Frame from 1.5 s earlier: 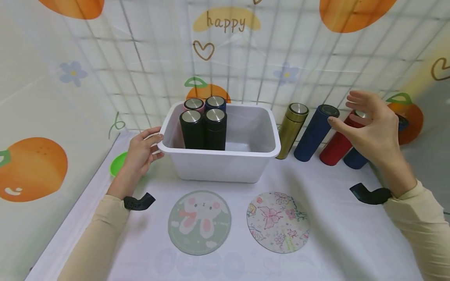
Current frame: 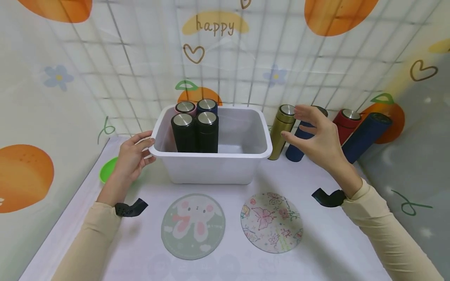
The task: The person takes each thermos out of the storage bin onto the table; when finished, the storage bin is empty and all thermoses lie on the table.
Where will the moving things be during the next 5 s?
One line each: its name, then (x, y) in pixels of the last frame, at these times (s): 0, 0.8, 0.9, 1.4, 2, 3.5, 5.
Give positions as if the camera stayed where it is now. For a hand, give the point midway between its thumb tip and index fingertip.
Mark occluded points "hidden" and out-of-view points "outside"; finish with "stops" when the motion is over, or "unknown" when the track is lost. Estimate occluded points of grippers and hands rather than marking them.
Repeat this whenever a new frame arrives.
right hand: (288, 121) (263, 126) (259, 127) (244, 127) (229, 127) (207, 123) (212, 128)

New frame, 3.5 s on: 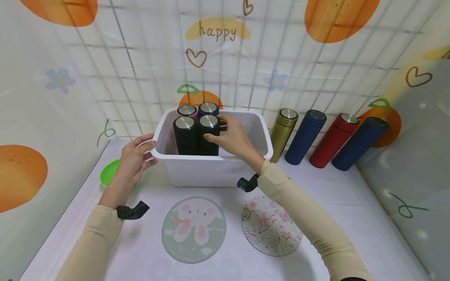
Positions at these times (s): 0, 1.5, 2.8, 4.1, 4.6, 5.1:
black thermos with silver lid: (208, 135) (217, 139) (234, 129) (277, 112) (299, 110) (312, 113)
right hand: (208, 126) (214, 131) (238, 110) (293, 93) (319, 91) (333, 94)

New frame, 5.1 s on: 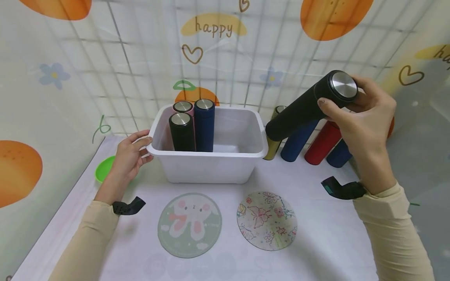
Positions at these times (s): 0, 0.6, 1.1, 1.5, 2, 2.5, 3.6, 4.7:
black thermos with silver lid: (308, 108) (306, 126) (293, 141) (286, 147) (280, 151) (277, 150) (272, 153) (272, 153)
right hand: (328, 90) (323, 109) (304, 123) (296, 127) (289, 132) (285, 131) (289, 128) (275, 114)

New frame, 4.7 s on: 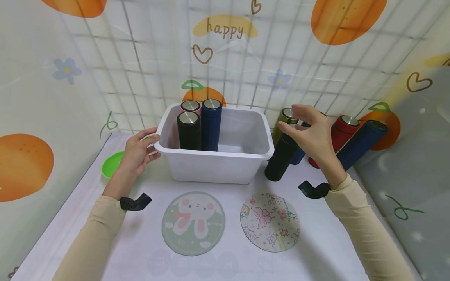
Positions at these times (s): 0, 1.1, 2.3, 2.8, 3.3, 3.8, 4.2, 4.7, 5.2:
right hand: (283, 116) (250, 112) (236, 101) (232, 95) (226, 97) (217, 103) (211, 105) (209, 107) (210, 109)

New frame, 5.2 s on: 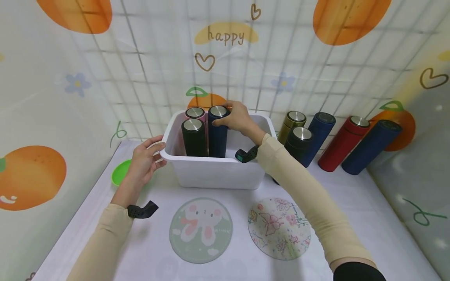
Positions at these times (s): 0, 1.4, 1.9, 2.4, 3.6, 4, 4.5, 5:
blue thermos with silver lid: (218, 132) (231, 120) (237, 117) (252, 115) (298, 120) (315, 126) (335, 131) (350, 141)
right hand: (214, 115) (231, 101) (241, 99) (262, 96) (324, 106) (343, 114) (367, 122) (382, 129)

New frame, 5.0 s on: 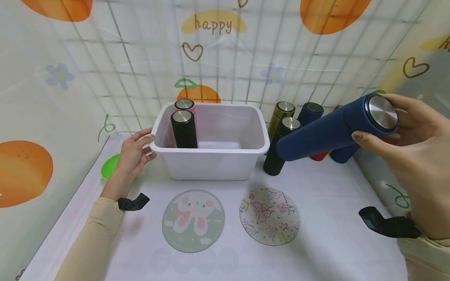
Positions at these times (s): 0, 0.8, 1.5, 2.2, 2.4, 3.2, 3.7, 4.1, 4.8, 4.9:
blue thermos with silver lid: hidden (330, 145) (316, 149) (307, 146) (305, 145) (299, 150) stops
right hand: (364, 118) (352, 134) (332, 133) (319, 128) (318, 127) (326, 121) (326, 111) (309, 110) (276, 118) (272, 119)

